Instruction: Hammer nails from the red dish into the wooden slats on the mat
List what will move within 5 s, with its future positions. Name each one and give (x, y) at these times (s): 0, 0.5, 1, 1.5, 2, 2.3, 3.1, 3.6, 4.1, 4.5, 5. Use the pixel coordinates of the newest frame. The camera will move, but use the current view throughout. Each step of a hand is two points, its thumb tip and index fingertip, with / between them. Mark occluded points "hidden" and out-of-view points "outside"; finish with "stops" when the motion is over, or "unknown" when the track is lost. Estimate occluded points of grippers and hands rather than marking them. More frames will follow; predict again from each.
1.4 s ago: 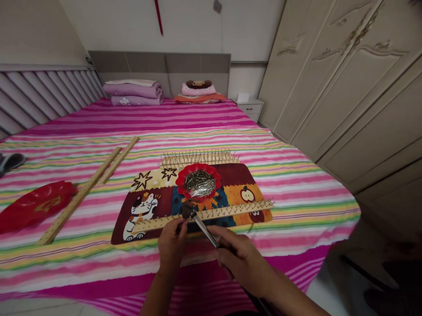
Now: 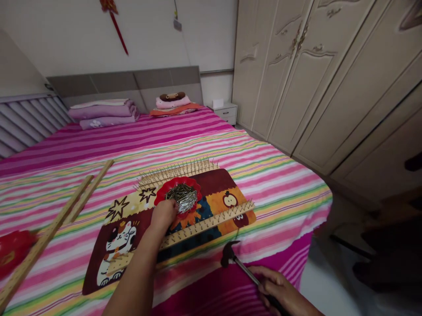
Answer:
claw hammer with black grip: (253, 278) (259, 285) (260, 287) (254, 287) (187, 272) (188, 275) (252, 279) (252, 279) (253, 280) stops
small metal nail: (177, 204) (153, 242) (158, 245) (161, 245) (162, 247) (162, 248) hidden hidden hidden hidden hidden
small metal nail: hidden hidden hidden hidden hidden hidden hidden (171, 208) (161, 224) (139, 235) (146, 254)
left hand: (175, 208)/(177, 211) (151, 239)/(148, 237) (157, 245)/(154, 245) (161, 250)/(160, 248) (160, 251)/(162, 250) (160, 252)/(162, 248) (172, 213)/(174, 213) (170, 210)/(171, 208) (157, 226)/(161, 221) (137, 234)/(137, 225) (143, 255)/(143, 251)
right hand: (260, 284)/(245, 270) (257, 282)/(245, 269) (256, 282)/(246, 270) (253, 285)/(242, 272) (189, 281)/(171, 261) (191, 281)/(170, 264) (255, 281)/(240, 269) (256, 281)/(241, 266) (253, 278)/(242, 264) stops

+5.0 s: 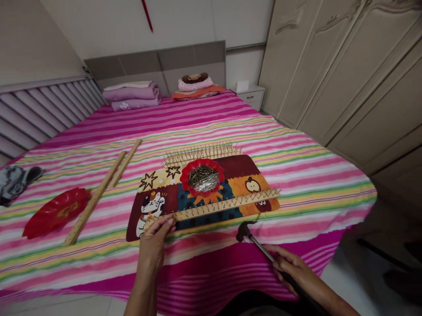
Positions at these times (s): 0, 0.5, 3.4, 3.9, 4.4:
left hand: (173, 219)/(171, 216) (177, 216)/(175, 214) (183, 248)/(191, 239) (174, 249)/(177, 239) (157, 231)/(150, 224)

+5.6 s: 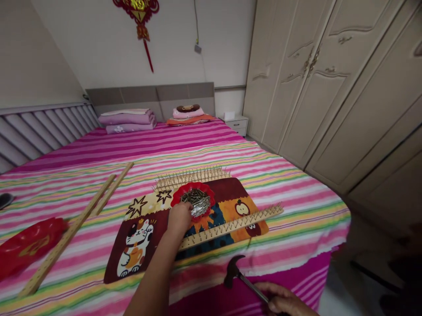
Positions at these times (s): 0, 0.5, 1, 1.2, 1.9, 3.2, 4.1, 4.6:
claw hammer with black grip: (255, 290) (258, 292) (267, 301) (271, 305) (275, 310) (219, 278) (269, 298) (269, 296)
small metal nail: hidden hidden (186, 225) (182, 240) (185, 242) (190, 241) hidden hidden
left hand: (189, 209)/(192, 209) (196, 210)/(197, 211) (184, 225)/(184, 220) (182, 243)/(180, 233) (185, 241)/(182, 239) (189, 245)/(192, 245) (185, 216)/(188, 213) (190, 211)/(192, 214)
right hand: (271, 303)/(252, 286) (273, 305)/(252, 286) (270, 304)/(251, 286) (270, 304)/(253, 285) (269, 303)/(254, 286) (215, 282)/(202, 253) (268, 299)/(253, 279) (269, 298)/(253, 277)

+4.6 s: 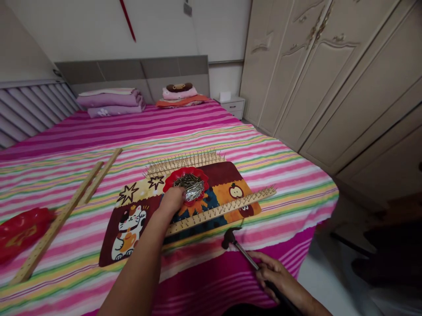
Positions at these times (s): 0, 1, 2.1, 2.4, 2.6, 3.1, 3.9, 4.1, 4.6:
claw hammer with black grip: (257, 268) (262, 272) (263, 274) (256, 274) (231, 265) (212, 268) (259, 269) stops
small metal nail: hidden (159, 237) (175, 227) (177, 228) (176, 228) (177, 229) hidden hidden hidden
left hand: (182, 196)/(185, 199) (158, 242)/(156, 232) (174, 229)/(175, 228) (175, 230)/(177, 230) (175, 230)/(178, 231) (174, 232)/(178, 230) (185, 199)/(188, 198) (187, 198)/(188, 199) (178, 194)/(181, 195)
right hand: (257, 270)/(244, 252) (256, 270)/(245, 253) (256, 272)/(244, 251) (251, 277)/(237, 249) (225, 269)/(212, 240) (209, 274)/(192, 247) (261, 271)/(246, 254) stops

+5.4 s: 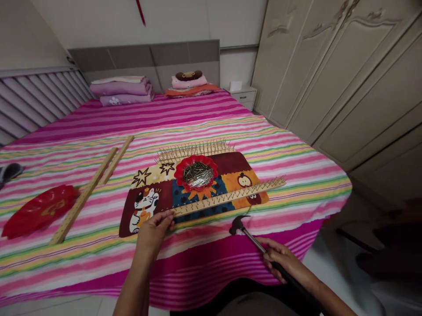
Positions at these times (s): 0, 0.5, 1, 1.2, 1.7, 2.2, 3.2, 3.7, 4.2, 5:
claw hammer with black grip: (268, 255) (268, 255) (268, 255) (268, 255) (243, 249) (206, 236) (239, 233) (250, 232) (255, 242) (262, 249)
small metal nail: hidden hidden hidden hidden hidden hidden hidden hidden (196, 174) (163, 205)
left hand: (174, 215)/(173, 212) (175, 213)/(176, 214) (180, 210)/(180, 210) (180, 211)/(179, 210) (180, 212)/(182, 212) (180, 215)/(183, 217) (194, 182)/(196, 182) (204, 179)/(202, 182) (197, 174)/(194, 172) (163, 204)/(158, 199)
right hand: (264, 252)/(252, 237) (263, 253)/(253, 239) (263, 252)/(252, 238) (264, 253)/(252, 239) (240, 253)/(228, 228) (203, 241)/(188, 221) unknown

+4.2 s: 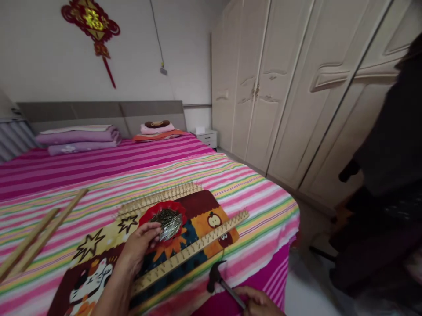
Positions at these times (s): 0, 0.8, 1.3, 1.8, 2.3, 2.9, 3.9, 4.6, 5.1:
claw hammer with black grip: (236, 299) (244, 308) (244, 311) (245, 312) outside outside (240, 307) (240, 309) (242, 312)
small metal nail: (162, 228) (115, 285) (123, 291) (131, 291) (133, 290) (134, 297) hidden hidden hidden
left hand: (162, 228)/(159, 225) (114, 285)/(110, 277) (120, 292)/(118, 291) (129, 294)/(129, 292) (132, 296)/(134, 292) (132, 300)/(138, 293) (170, 229)/(172, 231) (170, 229)/(172, 232) (149, 240)/(148, 234)
right hand: (247, 312)/(230, 296) (242, 310)/(233, 292) (241, 310)/(233, 294) (241, 310)/(232, 294) outside/(203, 296) outside/(135, 314) (245, 315)/(228, 296) stops

